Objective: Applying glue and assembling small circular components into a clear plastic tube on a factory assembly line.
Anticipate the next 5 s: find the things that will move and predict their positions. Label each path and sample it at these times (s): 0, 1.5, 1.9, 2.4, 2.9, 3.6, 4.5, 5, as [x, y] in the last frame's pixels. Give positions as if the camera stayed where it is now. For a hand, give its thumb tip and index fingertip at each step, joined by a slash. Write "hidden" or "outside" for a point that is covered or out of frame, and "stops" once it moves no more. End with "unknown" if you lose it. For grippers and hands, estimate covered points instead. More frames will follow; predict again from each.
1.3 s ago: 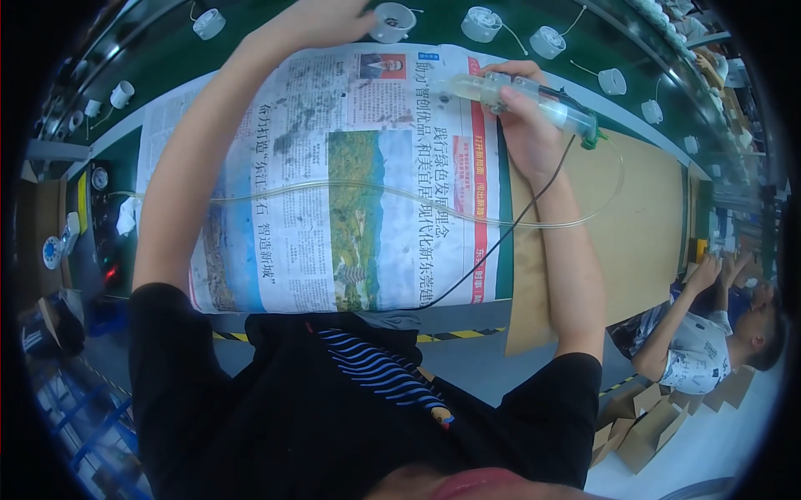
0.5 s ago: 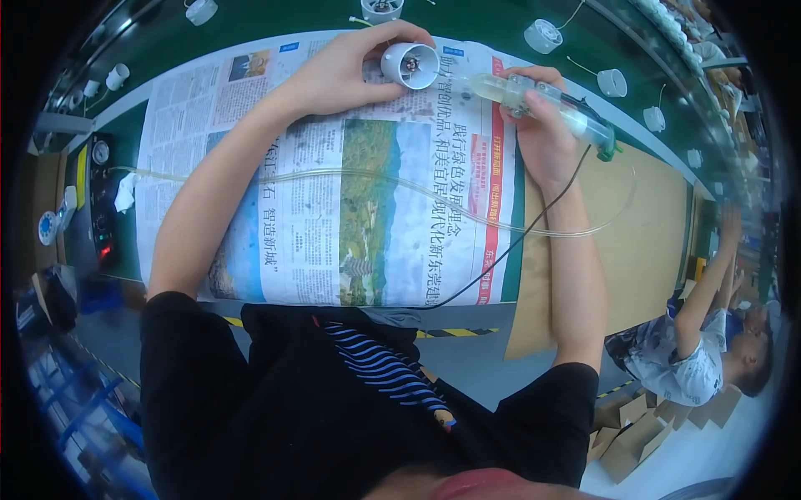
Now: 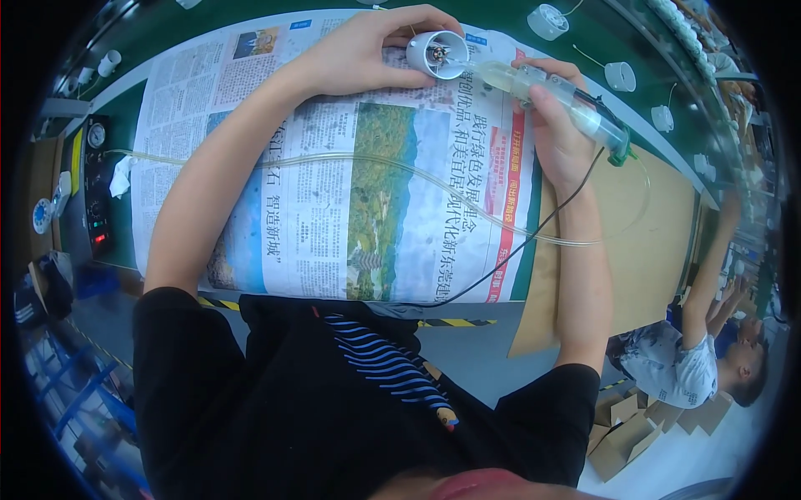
white round wired housing: [438, 54] [191, 11] stops
white round wired housing: [547, 21] [547, 21] outside [444, 48] [437, 51] [406, 2] hidden hidden
white round wired housing: [619, 76] [619, 76] [619, 76] [619, 76] [619, 76] [619, 76] [458, 40] [457, 42]
left hand: [431, 82]/[459, 35] outside outside [431, 74]/[459, 27] [437, 77]/[461, 33] [412, 18]/outside [444, 57]/[473, 23] [445, 62]/[478, 27]
right hand: [531, 88]/[531, 64] [544, 79]/[541, 58] [554, 83]/[549, 60] [553, 87]/[543, 64] [537, 88]/[536, 65] [546, 85]/[545, 63] [543, 81]/[544, 61] [540, 81]/[546, 60]

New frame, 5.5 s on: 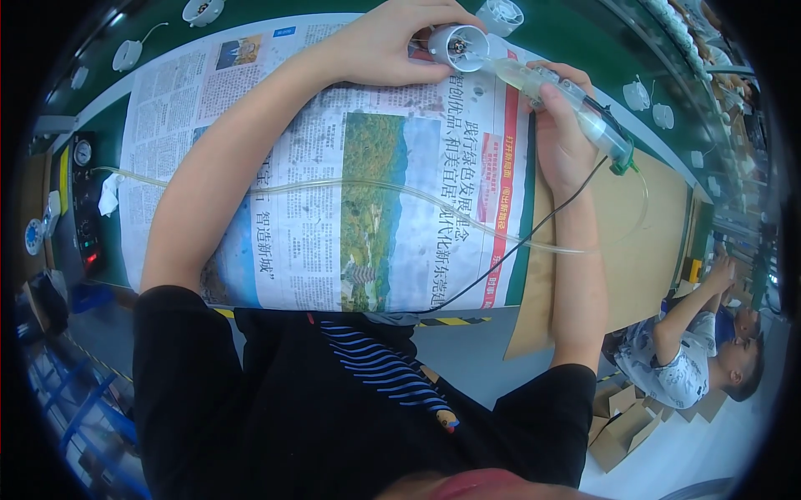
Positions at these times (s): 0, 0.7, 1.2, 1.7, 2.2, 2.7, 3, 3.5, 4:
white round wired housing: [459, 47] hidden hidden hidden hidden hidden [131, 27] stops
white round wired housing: [499, 15] [458, 5] [455, 46] [458, 51] [454, 30] [450, 10] outside [174, 6] [174, 6]
white round wired housing: [636, 95] [636, 95] [636, 95] [636, 95] [636, 95] [636, 95] [636, 95] [562, 62] [455, 39]
left hand: [442, 66]/[478, 29] [442, 27]/outside [451, 75]/[471, 24] [450, 81]/[475, 32] unknown

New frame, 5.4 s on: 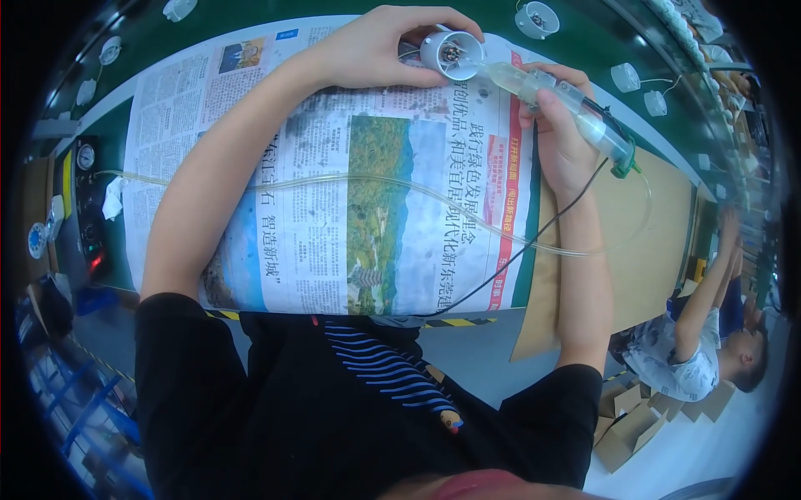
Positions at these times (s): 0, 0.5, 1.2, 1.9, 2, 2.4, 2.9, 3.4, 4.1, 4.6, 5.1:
white round wired housing: [452, 54] outside outside stops
white round wired housing: [537, 19] [537, 19] outside [455, 47] [456, 49] [457, 51] [458, 52] [458, 50] [174, 18] stops
white round wired housing: [625, 77] [625, 77] [625, 77] [625, 77] [625, 77] [625, 77] [625, 77] [625, 77] [513, 2] [463, 60] [459, 60]
left hand: [441, 80]/[477, 39] [428, 20]/outside [448, 17]/outside [444, 74]/[473, 26] [446, 78]/[475, 28] [449, 82]/[478, 30] [450, 81]/[480, 29] [444, 71]/[472, 25] [476, 15]/outside [452, 91]/[476, 45] [451, 89]/[478, 44]
right hand: [540, 95]/[541, 71] [560, 86]/[555, 67] [563, 93]/[557, 69] [548, 90]/[549, 67] [548, 90]/[549, 67] [545, 88]/[548, 67] [544, 91]/[546, 68] [543, 92]/[545, 69] [557, 93]/[553, 71] [547, 95]/[547, 73] [548, 97]/[548, 74]

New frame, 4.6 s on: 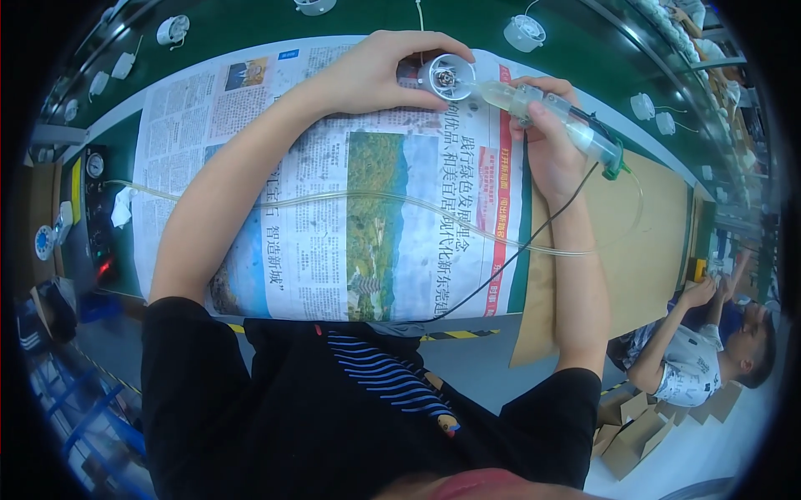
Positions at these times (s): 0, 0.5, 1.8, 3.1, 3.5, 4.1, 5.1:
white round wired housing: [448, 76] [444, 76] [378, 5] hidden hidden [192, 23] [192, 23]
white round wired housing: [524, 32] [524, 32] [524, 32] [445, 77] [445, 77] [417, 28] [286, 9]
white round wired housing: [642, 106] [642, 106] [642, 106] [642, 106] [642, 106] [642, 106] [444, 73]
left hand: [444, 105]/[465, 61] [442, 104]/[467, 60] [395, 20]/outside [441, 101]/[459, 52] [441, 100]/[459, 52] [414, 52]/[427, 9] [430, 96]/[455, 54]
right hand: [533, 104]/[533, 84] [534, 107]/[534, 85] [549, 102]/[546, 83] [535, 106]/[535, 81] stops

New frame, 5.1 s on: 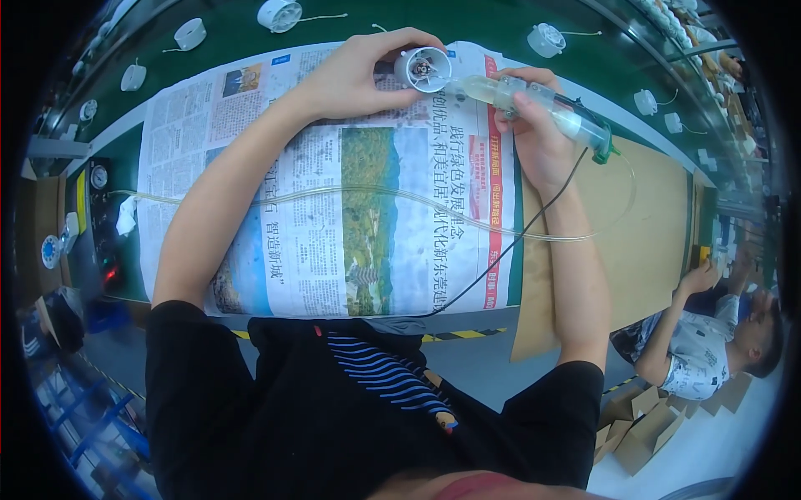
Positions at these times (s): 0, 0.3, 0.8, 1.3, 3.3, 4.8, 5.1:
white round wired housing: [424, 69] [418, 71] [417, 71] [419, 72] hidden [155, 46] [155, 46]
white round wired housing: [546, 40] [546, 40] [546, 40] [546, 40] [416, 72] outside outside
white round wired housing: [645, 101] [645, 101] [645, 101] [645, 101] [645, 101] [530, 38] [502, 17]
left hand: [416, 94]/[438, 52] [416, 97]/[438, 54] [417, 98]/[440, 53] [417, 97]/[438, 52] [426, 95]/[435, 48] [508, 49]/[539, 50] [475, 26]/[510, 14]

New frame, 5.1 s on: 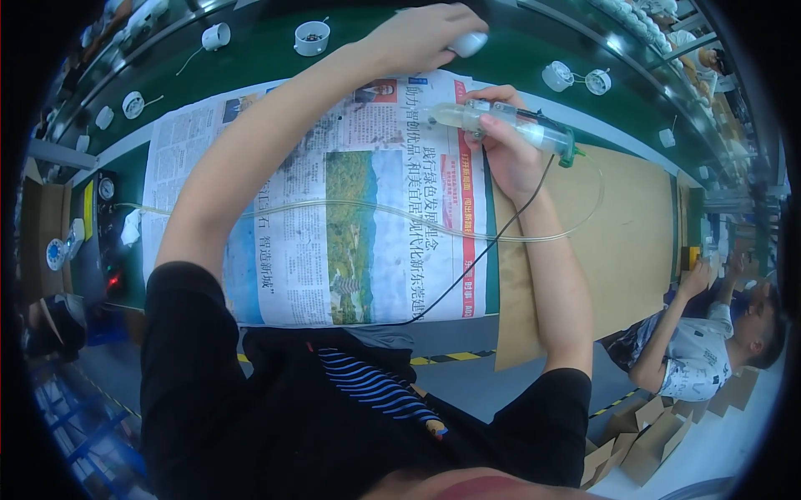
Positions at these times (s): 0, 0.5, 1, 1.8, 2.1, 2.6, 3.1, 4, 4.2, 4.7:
white round wired housing: [467, 41] [381, 93] [375, 96] [378, 95] [380, 95] [368, 39] hidden hidden hidden hidden
white round wired housing: [557, 76] [557, 76] [557, 76] [557, 76] [557, 76] [557, 76] [445, 36] [394, 99] stops
left hand: [448, 52]/[479, 37] [394, 115]/[416, 78] [390, 117]/[415, 72] [397, 114]/[420, 74] [398, 115]/[420, 74] [380, 55]/[403, 20] [443, 58]/[456, 32] [409, 130]/[418, 81] stops

